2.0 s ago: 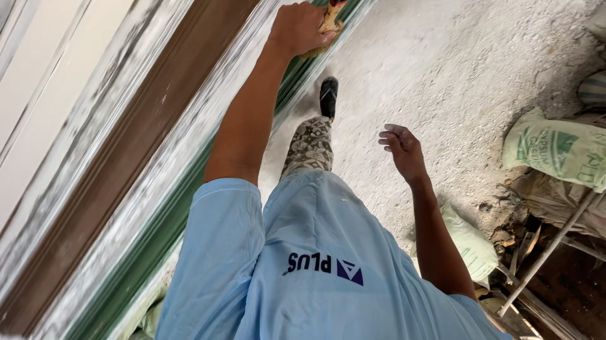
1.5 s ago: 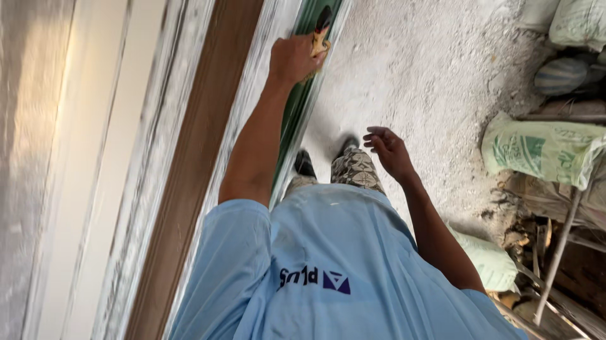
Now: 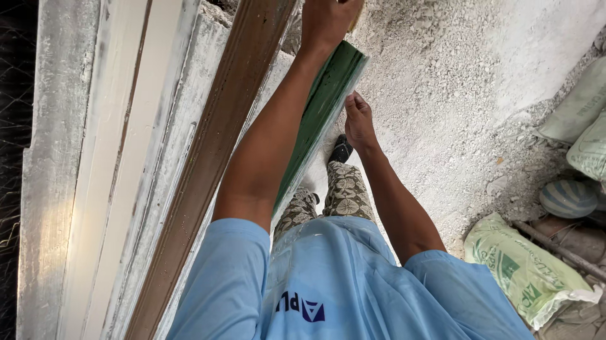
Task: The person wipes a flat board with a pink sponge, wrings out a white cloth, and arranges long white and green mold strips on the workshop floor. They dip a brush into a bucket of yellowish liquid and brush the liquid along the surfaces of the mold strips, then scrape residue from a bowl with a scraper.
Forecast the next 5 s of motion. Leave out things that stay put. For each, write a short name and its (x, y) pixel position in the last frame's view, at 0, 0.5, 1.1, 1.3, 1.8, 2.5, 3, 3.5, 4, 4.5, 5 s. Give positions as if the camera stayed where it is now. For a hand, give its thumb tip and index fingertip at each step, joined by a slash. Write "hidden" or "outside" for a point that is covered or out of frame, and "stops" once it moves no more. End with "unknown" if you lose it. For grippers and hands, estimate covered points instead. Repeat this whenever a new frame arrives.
wide paintbrush with black-tipped handle: (347, 31) (327, 23) (275, 137) (266, 162) (224, 250) outside outside outside outside outside outside
right hand: (343, 69)/(330, 62) (339, 59)/(329, 68) (372, 78)/(370, 68) (377, 85)/(383, 73) (292, 147)/(295, 139) (168, 307)/(165, 306) outside outside outside outside outside

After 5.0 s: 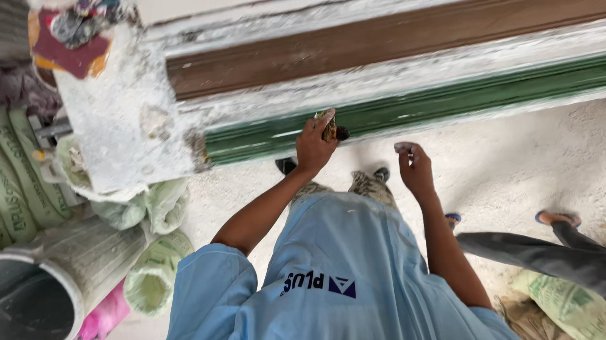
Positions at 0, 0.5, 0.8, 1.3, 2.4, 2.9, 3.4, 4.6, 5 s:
wide paintbrush with black-tipped handle: (330, 129) (443, 99) (527, 86) outside outside outside outside (490, 32) (373, 56)
left hand: (337, 140)/(332, 110) (447, 107)/(450, 80) (535, 88)/(537, 65) outside outside outside outside (479, 37)/(505, 6) (371, 64)/(373, 39)
right hand: (402, 150)/(398, 144) (528, 145)/(522, 141) (581, 140)/(577, 134) outside outside outside outside (580, 33)/(570, 33) (464, 44)/(455, 45)

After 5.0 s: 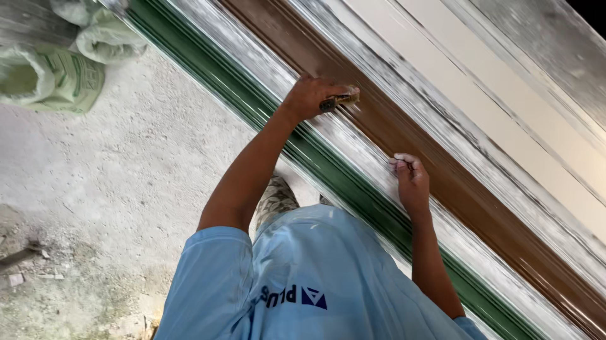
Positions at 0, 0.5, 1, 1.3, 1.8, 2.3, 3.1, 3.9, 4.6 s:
wide paintbrush with black-tipped handle: (341, 99) (284, 58) (228, 13) outside outside (295, 23) (441, 143) (594, 288) outside
left hand: (335, 104)/(352, 87) (277, 64)/(295, 49) (227, 21)/(240, 3) outside outside (290, 37)/(295, 31) (447, 156)/(454, 147) (597, 301)/(599, 291) outside
right hand: (401, 162)/(397, 157) (350, 145)/(352, 144) (322, 128)/(328, 128) (337, 149)/(350, 154) (352, 156)/(369, 171) (345, 154)/(358, 167) (414, 304)/(422, 300) outside outside

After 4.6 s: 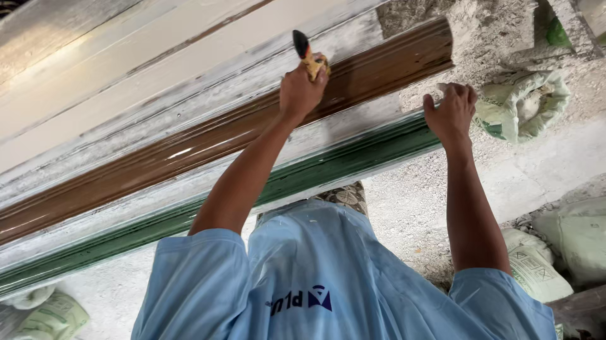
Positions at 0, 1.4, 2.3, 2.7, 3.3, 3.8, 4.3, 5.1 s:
wide paintbrush with black-tipped handle: (312, 62) (314, 88) (62, 188) outside outside outside outside (43, 173)
left hand: (325, 67)/(319, 53) (325, 90)/(309, 74) (68, 187)/(47, 185) outside outside outside outside (53, 174)/(49, 164)
right hand: (424, 95)/(439, 84) (412, 81)/(422, 64) (140, 189)/(141, 177) (14, 232)/(12, 224) outside (5, 256)/(10, 249) (40, 266)/(43, 259) (163, 260)/(166, 251)

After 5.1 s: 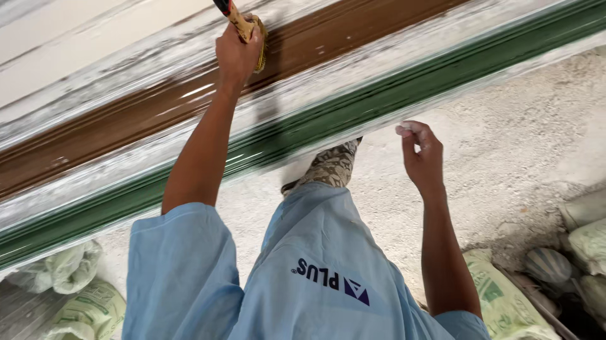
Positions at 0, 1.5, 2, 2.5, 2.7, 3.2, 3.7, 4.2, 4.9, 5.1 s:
wide paintbrush with black-tipped handle: (243, 26) outside outside outside (325, 14) (204, 67) (83, 126) outside outside outside
left hand: (259, 27)/(252, 17) outside outside outside (338, 19)/(320, 10) (214, 74)/(187, 64) (91, 132)/(64, 127) outside outside outside
right hand: (407, 132)/(405, 125) outside outside outside (454, 32)/(448, 32) (302, 81)/(298, 80) (164, 118)/(163, 118) (91, 163)/(93, 160) (22, 168)/(27, 162) (24, 170)/(31, 164)

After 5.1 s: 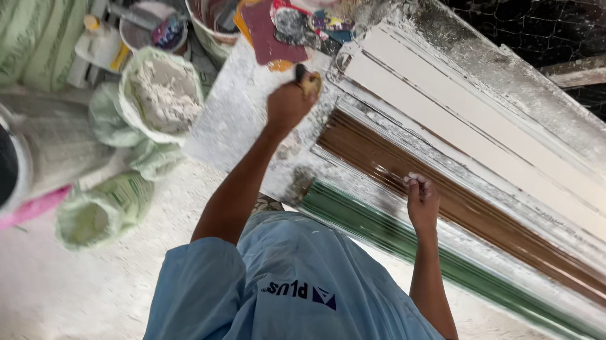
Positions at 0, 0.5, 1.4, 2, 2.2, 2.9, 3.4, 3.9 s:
wide paintbrush with black-tipped handle: (307, 81) outside outside stops
plaster-streaked reddish mixing bucket: (216, 17) (216, 17) (231, 10) outside outside (219, 54) (168, 40) (144, 0)
small gray rectangular scraper: hidden (232, 19) (232, 19) (207, 4) outside (216, 61) (263, 50) (309, 70)
left hand: (316, 89)/(308, 91) outside (209, 30)/(200, 34) (203, 23)/(199, 34) (173, 38)/(165, 53) (178, 108)/(167, 122) (122, 85)/(116, 97) (103, 59)/(101, 70)
right hand: (412, 180)/(410, 175) (352, 169)/(353, 165) (298, 127)/(298, 124) (285, 106)/(284, 103) (255, 74)/(252, 65) (204, 88)/(211, 78) (263, 78)/(270, 70) (288, 88)/(295, 85)

